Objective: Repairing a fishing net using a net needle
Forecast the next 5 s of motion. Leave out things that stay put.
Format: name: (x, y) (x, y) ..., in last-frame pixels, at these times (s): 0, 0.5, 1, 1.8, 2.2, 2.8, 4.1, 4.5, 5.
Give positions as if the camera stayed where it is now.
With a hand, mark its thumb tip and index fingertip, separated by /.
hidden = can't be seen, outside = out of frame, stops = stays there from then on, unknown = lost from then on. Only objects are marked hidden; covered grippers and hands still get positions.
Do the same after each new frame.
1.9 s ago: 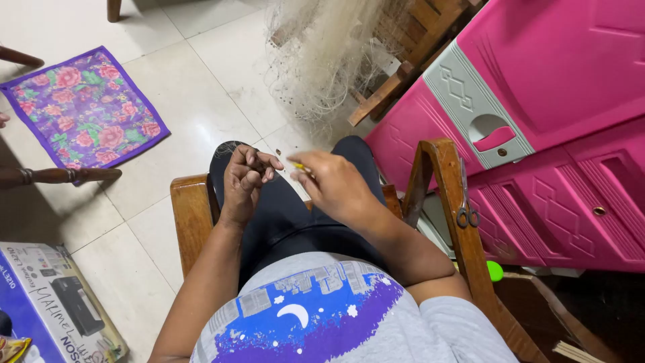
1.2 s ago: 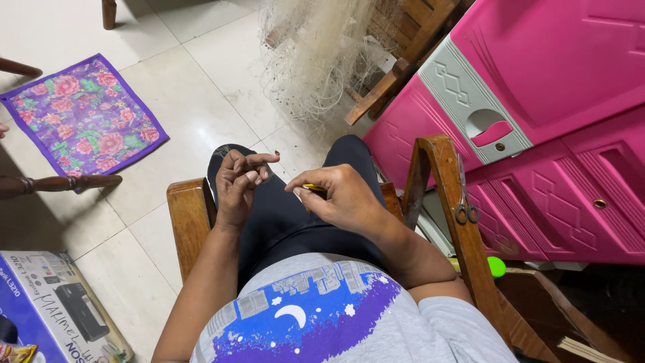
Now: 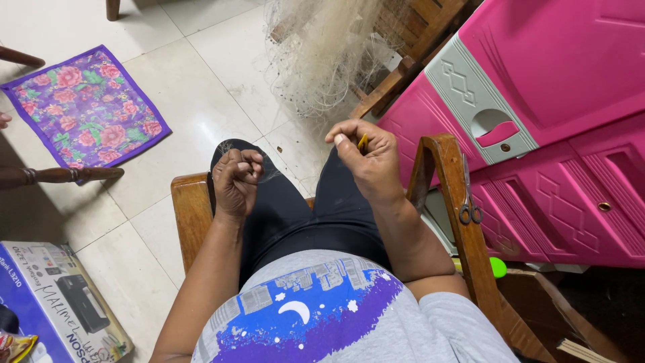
yellow net needle: (362, 142) (340, 138) (311, 138) (342, 144) (307, 212) (275, 152) (284, 165) (273, 166) (277, 164)
translucent nylon fishing net: (322, 52) (323, 57) (329, 64) (331, 60) (326, 56) stops
left hand: (246, 165)/(233, 172) (283, 168)/(253, 172) (288, 170)/(259, 173) (235, 146)/(224, 160) (259, 155)/(230, 158) (219, 164)/(227, 156) (209, 158)/(250, 158) (212, 157)/(253, 157) (248, 171)/(256, 159)
right hand: (334, 138)/(328, 136) (310, 133)/(301, 130) (282, 137)/(271, 135) (312, 132)/(305, 126) (280, 219)/(274, 218) (284, 154)/(272, 150) (275, 162)/(282, 161) (265, 165)/(260, 156) (270, 163)/(272, 162)

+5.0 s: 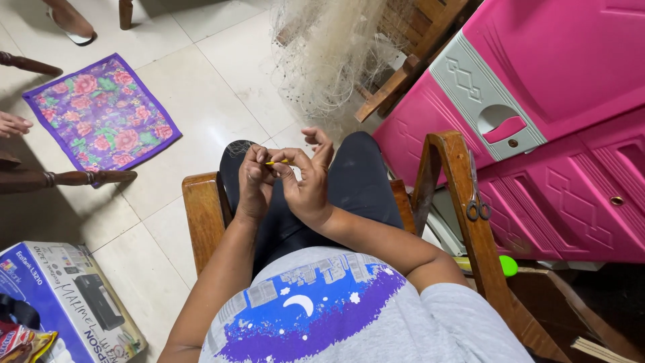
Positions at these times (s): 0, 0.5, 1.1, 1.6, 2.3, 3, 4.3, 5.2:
yellow net needle: (281, 162) (308, 145) (339, 174) (362, 151) (323, 146) (305, 156) (311, 168) (331, 161)
left hand: (254, 170)/(261, 159) (276, 164)/(253, 160) (258, 158)/(243, 158) (273, 161)/(251, 162) (273, 151)/(251, 168) (267, 150)/(254, 166) (275, 152)/(256, 167) (274, 147)/(250, 156)
right hand: (275, 161)/(277, 160) (311, 144)/(310, 146) (328, 180)/(326, 167) (339, 155)/(333, 153) (312, 143)/(290, 130) (291, 152)/(297, 142) (304, 172)/(299, 154) (318, 165)/(308, 139)

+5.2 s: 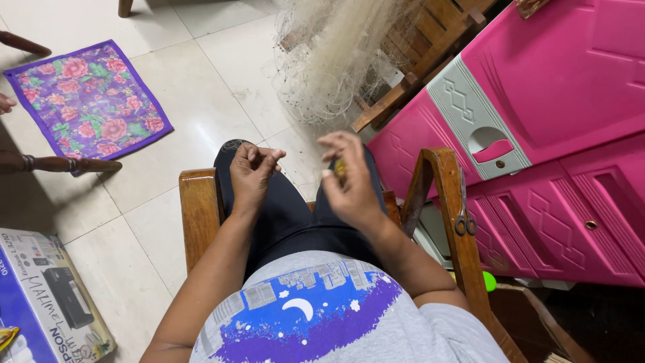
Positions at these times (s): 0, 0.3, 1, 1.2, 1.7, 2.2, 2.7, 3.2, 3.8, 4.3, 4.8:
yellow net needle: (340, 168) (380, 109) (265, 50) (268, 56) (281, 61) (285, 65) (282, 44) (289, 61) (288, 113) (280, 118) (277, 140)
translucent nylon fishing net: (335, 56) (333, 58) (340, 55) (341, 55) (340, 54) (344, 52) (342, 50) (342, 49) (345, 42) (340, 55) (334, 60)
left hand: (279, 150)/(254, 157) (271, 149)/(248, 158) (276, 152)/(254, 158) (278, 153)/(254, 159) (278, 153)/(254, 160) (276, 151)/(253, 160) (276, 152)/(252, 160) (275, 150)/(252, 159) (288, 163)/(257, 161) (279, 157)/(252, 157) (280, 155)/(253, 159)
right hand: (326, 172)/(320, 145) (358, 116)/(347, 86) (253, 103)/(266, 109) (262, 108)/(276, 117) (269, 109)/(281, 121) (271, 112)/(281, 122) (266, 91)/(273, 105) (278, 104)/(285, 118) (280, 122)/(264, 112) (255, 127)/(262, 121) (242, 145)/(237, 143)

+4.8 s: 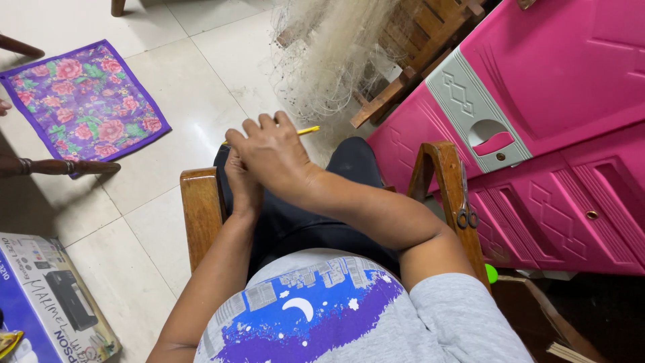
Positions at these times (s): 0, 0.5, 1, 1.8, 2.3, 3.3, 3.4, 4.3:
yellow net needle: (277, 136) (248, 148) (203, 167) (234, 229) (267, 190) stops
left hand: (280, 151)/(253, 156) (254, 152)/(247, 154) (237, 156)/(247, 156) (226, 145)/(238, 152) (245, 150)/(250, 150) stops
right hand: (242, 141)/(238, 140) (280, 110)/(268, 105) (175, 187)/(169, 187) (221, 251)/(204, 256) (268, 192)/(253, 180) stops

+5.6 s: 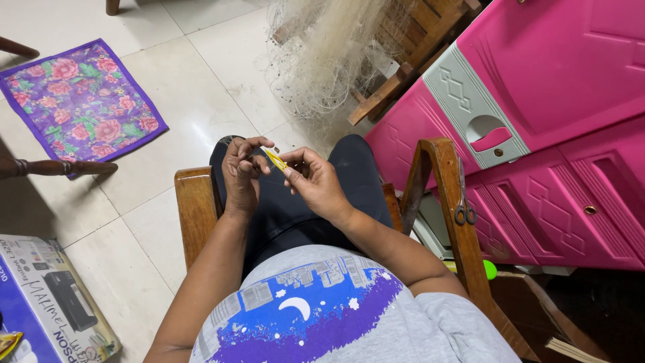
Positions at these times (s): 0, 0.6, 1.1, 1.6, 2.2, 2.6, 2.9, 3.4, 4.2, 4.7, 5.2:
yellow net needle: (281, 164) (277, 171) (273, 173) (276, 173) (282, 173) (278, 179) (282, 174) (260, 209) (289, 184) (279, 208) (260, 203)
translucent nylon fishing net: (328, 54) (328, 47) (329, 44) (331, 42) (332, 43) (331, 41) (332, 42) (331, 41) (322, 50) (332, 58) (339, 61)
left hand: (242, 160)/(242, 156) (220, 151)/(246, 159) (218, 156)/(242, 160) (221, 161)/(239, 159) (232, 152)/(253, 166) (261, 151)/(267, 166) (273, 154)/(272, 163) (272, 152)/(265, 165) (274, 150)/(258, 161) (260, 157)/(254, 159) (260, 158)/(254, 157)
right hand: (284, 169)/(281, 155) (273, 171)/(267, 163) (270, 173)/(263, 165) (272, 174)/(266, 166) (268, 173)/(260, 161) (265, 181)/(258, 171) (263, 188)/(258, 182) (253, 239)/(241, 236) (276, 186)/(269, 167) (250, 217)/(236, 200) (233, 207)/(218, 196)

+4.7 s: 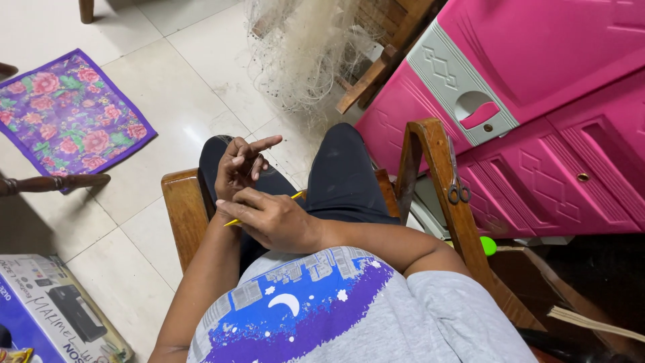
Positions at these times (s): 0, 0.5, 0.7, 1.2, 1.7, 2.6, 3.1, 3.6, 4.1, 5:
yellow net needle: (265, 209) (244, 206) (240, 199) (234, 215) (242, 216) (230, 214) (232, 216) (259, 194) (305, 138) (266, 151)
translucent nylon fishing net: (305, 50) (313, 52) (314, 52) (315, 50) (305, 38) (309, 41) (310, 38) (309, 35) stops
left hand: (242, 158)/(237, 161) (243, 160)/(237, 159) (244, 160)/(239, 160) (246, 162)/(237, 159) (251, 149)/(226, 166) (256, 155)/(245, 144) (267, 156)/(262, 152) (255, 150)/(262, 151) (238, 143)/(258, 152) (252, 148)/(263, 163)
right hand: (236, 221)/(220, 205) (217, 212)/(200, 203) (209, 206)/(191, 194) (206, 224)/(179, 221) (216, 234)/(193, 227) (204, 229)/(178, 225) (205, 233)/(178, 227) (225, 219)/(206, 201) (279, 140)/(268, 131) (249, 160)/(248, 151)

